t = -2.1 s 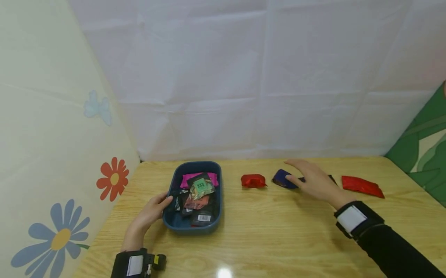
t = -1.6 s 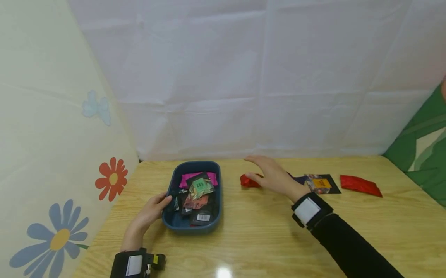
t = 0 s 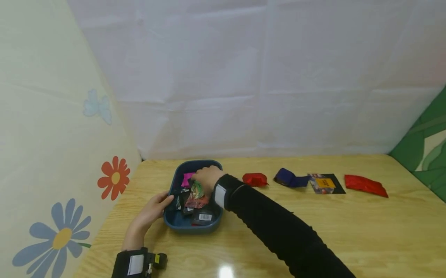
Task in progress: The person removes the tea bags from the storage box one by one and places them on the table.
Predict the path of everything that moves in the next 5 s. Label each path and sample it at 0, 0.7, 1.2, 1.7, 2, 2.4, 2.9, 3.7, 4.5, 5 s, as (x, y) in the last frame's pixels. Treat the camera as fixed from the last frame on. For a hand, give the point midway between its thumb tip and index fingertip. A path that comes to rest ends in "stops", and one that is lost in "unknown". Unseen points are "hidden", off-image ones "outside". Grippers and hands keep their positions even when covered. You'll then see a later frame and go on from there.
black tea bag with green label: (198, 188) (197, 189) (196, 187) (194, 181) (199, 177) (208, 176) (231, 175) (248, 184) (253, 206) (254, 206)
right hand: (207, 189) (206, 186) (205, 184) (200, 181) (205, 177) (216, 177) (238, 177) (256, 186) (259, 208) (260, 208)

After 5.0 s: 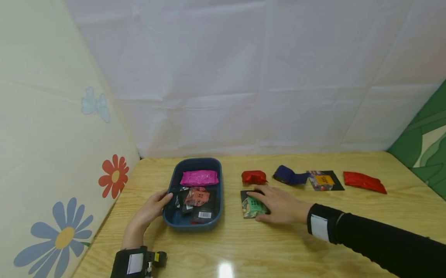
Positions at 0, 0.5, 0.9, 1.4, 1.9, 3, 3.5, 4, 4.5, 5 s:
black tea bag with salmon-pink label: (199, 197) (199, 197) (199, 197) (199, 197) (199, 197) (192, 197) (194, 201) (197, 206) (200, 213) (224, 206)
right hand: (260, 206) (261, 206) (257, 202) (231, 194) (201, 207) (203, 202) (205, 198) (204, 202) (213, 208) (236, 205)

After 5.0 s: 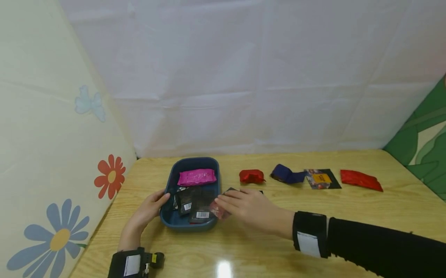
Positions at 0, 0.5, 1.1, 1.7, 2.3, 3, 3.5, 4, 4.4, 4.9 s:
black tea bag with salmon-pink label: (221, 207) (241, 202) (267, 201) (280, 197) (284, 200) (288, 201) stops
right hand: (234, 204) (254, 202) (282, 199) (296, 196) (290, 206) (282, 197) (254, 192) (225, 189) (209, 195) (198, 206)

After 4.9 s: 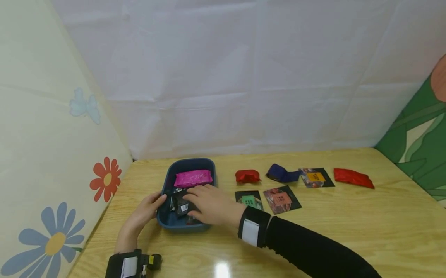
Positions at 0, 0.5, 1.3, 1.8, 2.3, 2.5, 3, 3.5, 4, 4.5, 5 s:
black tea bag with barcode: (194, 215) (193, 211) (193, 212) (190, 208) (185, 197) (187, 201) (208, 202) (236, 202) (257, 204) (277, 206) (291, 208)
right hand: (195, 206) (195, 211) (198, 212) (195, 209) (187, 197) (189, 201) (209, 204) (236, 206) (257, 207) (279, 210) (291, 210)

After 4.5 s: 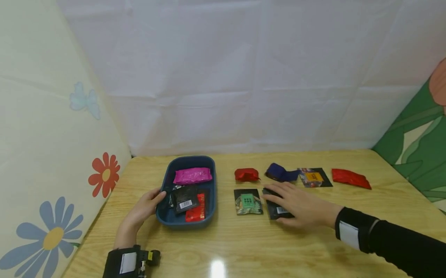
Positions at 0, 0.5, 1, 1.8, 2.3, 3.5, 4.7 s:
black tea bag with barcode: (277, 205) (290, 207) (307, 204) (317, 202) stops
right hand: (277, 209) (290, 209) (307, 205) (316, 204) (316, 204) (266, 196) (199, 199)

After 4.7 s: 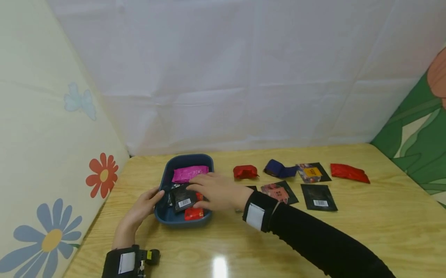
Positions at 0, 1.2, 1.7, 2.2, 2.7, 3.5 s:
black tea bag with barcode: (184, 198) (179, 199) (177, 200) (176, 201) (175, 201) (176, 193)
right hand: (198, 198) (188, 201) (187, 203) (187, 205) (186, 205) (180, 192)

